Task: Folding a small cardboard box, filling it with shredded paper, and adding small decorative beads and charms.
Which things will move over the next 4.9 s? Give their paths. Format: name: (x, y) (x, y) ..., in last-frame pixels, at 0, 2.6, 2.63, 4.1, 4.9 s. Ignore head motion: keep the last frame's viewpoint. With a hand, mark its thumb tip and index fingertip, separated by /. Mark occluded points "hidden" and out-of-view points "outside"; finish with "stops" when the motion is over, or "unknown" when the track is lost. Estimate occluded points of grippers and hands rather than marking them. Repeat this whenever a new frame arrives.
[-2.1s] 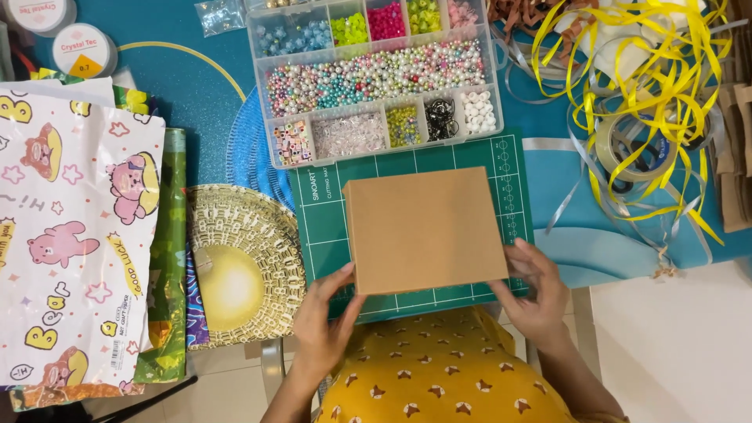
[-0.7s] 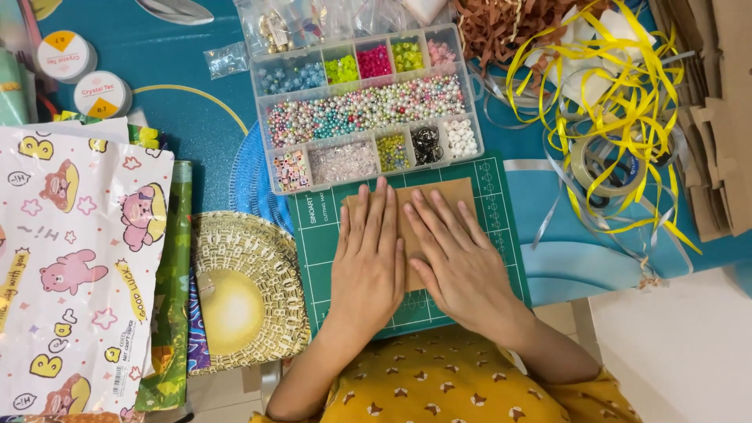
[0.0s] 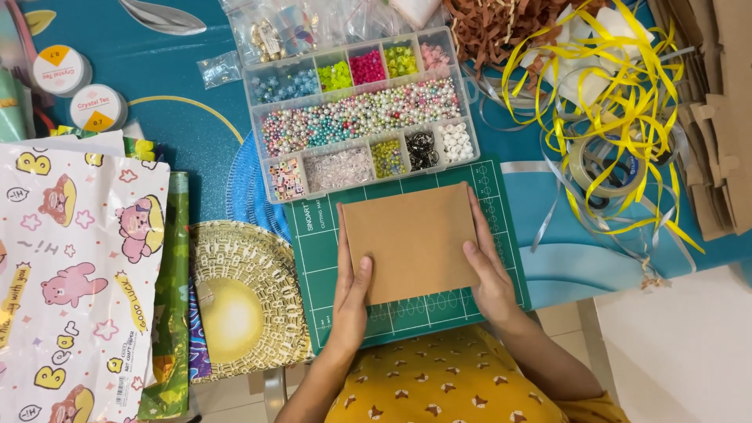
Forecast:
small brown cardboard box: (410, 242) (611, 173) stops
white bear-print wrapping paper: (76, 282) (17, 287) (15, 286) (312, 195) (374, 199)
left hand: (364, 256)/(338, 210) (103, 285)/(102, 275) (102, 284)/(104, 282) (375, 284)/(362, 242) (361, 351)/(337, 344)
right hand: (469, 240)/(472, 193) (637, 200)/(644, 204) (631, 207)/(640, 210) (408, 304)/(408, 252) (554, 96)/(572, 56)

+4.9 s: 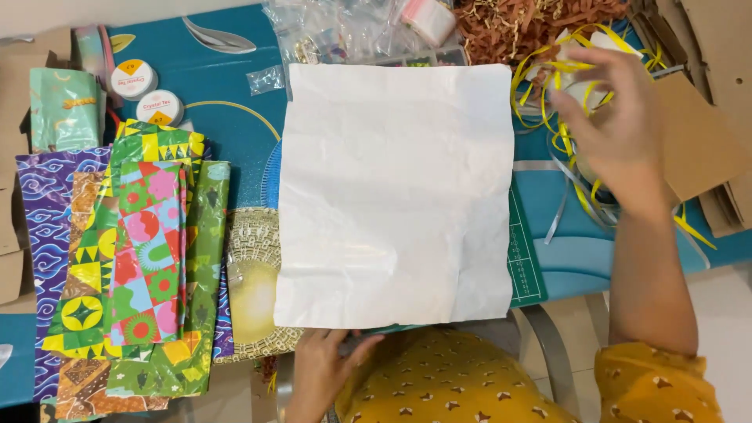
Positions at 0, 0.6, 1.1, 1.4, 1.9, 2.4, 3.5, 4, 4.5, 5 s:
white bear-print wrapping paper: (396, 195) (391, 200) (404, 205) (14, 206) (32, 219) (33, 132) (69, 133) stops
bundle of colorful patterned wrapping papers: (150, 256) (150, 256) (150, 256) (150, 256) (150, 256) (150, 256) (150, 256) (122, 267) stops
left hand: (381, 344)/(356, 338) (372, 361)/(325, 328) (331, 282)/(330, 253) outside outside (62, 172)/(18, 149) (67, 261)/(32, 264) (173, 257)/(129, 235) (183, 266)/(157, 235) (176, 267)/(151, 238)
right hand: (556, 88)/(569, 55) (540, 236)/(543, 216) (528, 223)/(528, 211) (542, 220)/(544, 208) (538, 219)/(540, 205) (536, 223)/(538, 209) (530, 221)/(532, 205) (436, 272)/(421, 258) (308, 275)/(297, 268) (247, 269)/(225, 257)

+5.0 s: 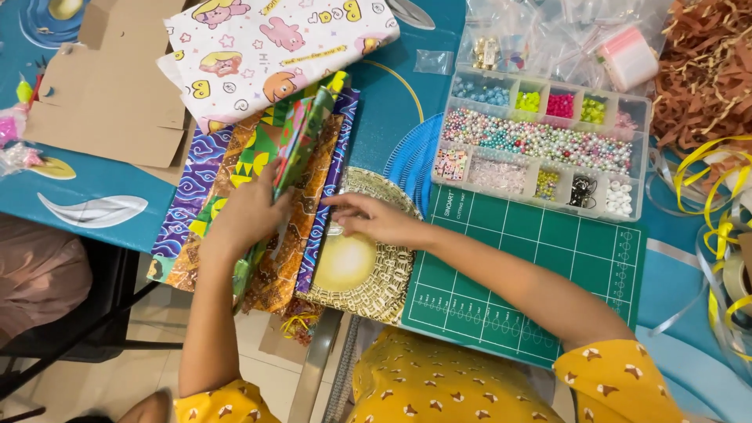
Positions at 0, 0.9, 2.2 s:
purple wrapping paper with blue clouds: (197, 182) (328, 196) (524, 237)
bundle of colorful patterned wrapping papers: (280, 182) (284, 187) (272, 196)
left hand: (292, 197)/(278, 163) (295, 216)/(289, 166) (447, 277)/(447, 279)
right hand: (342, 225)/(327, 205) (332, 232)/(316, 205) (464, 317)/(471, 283)

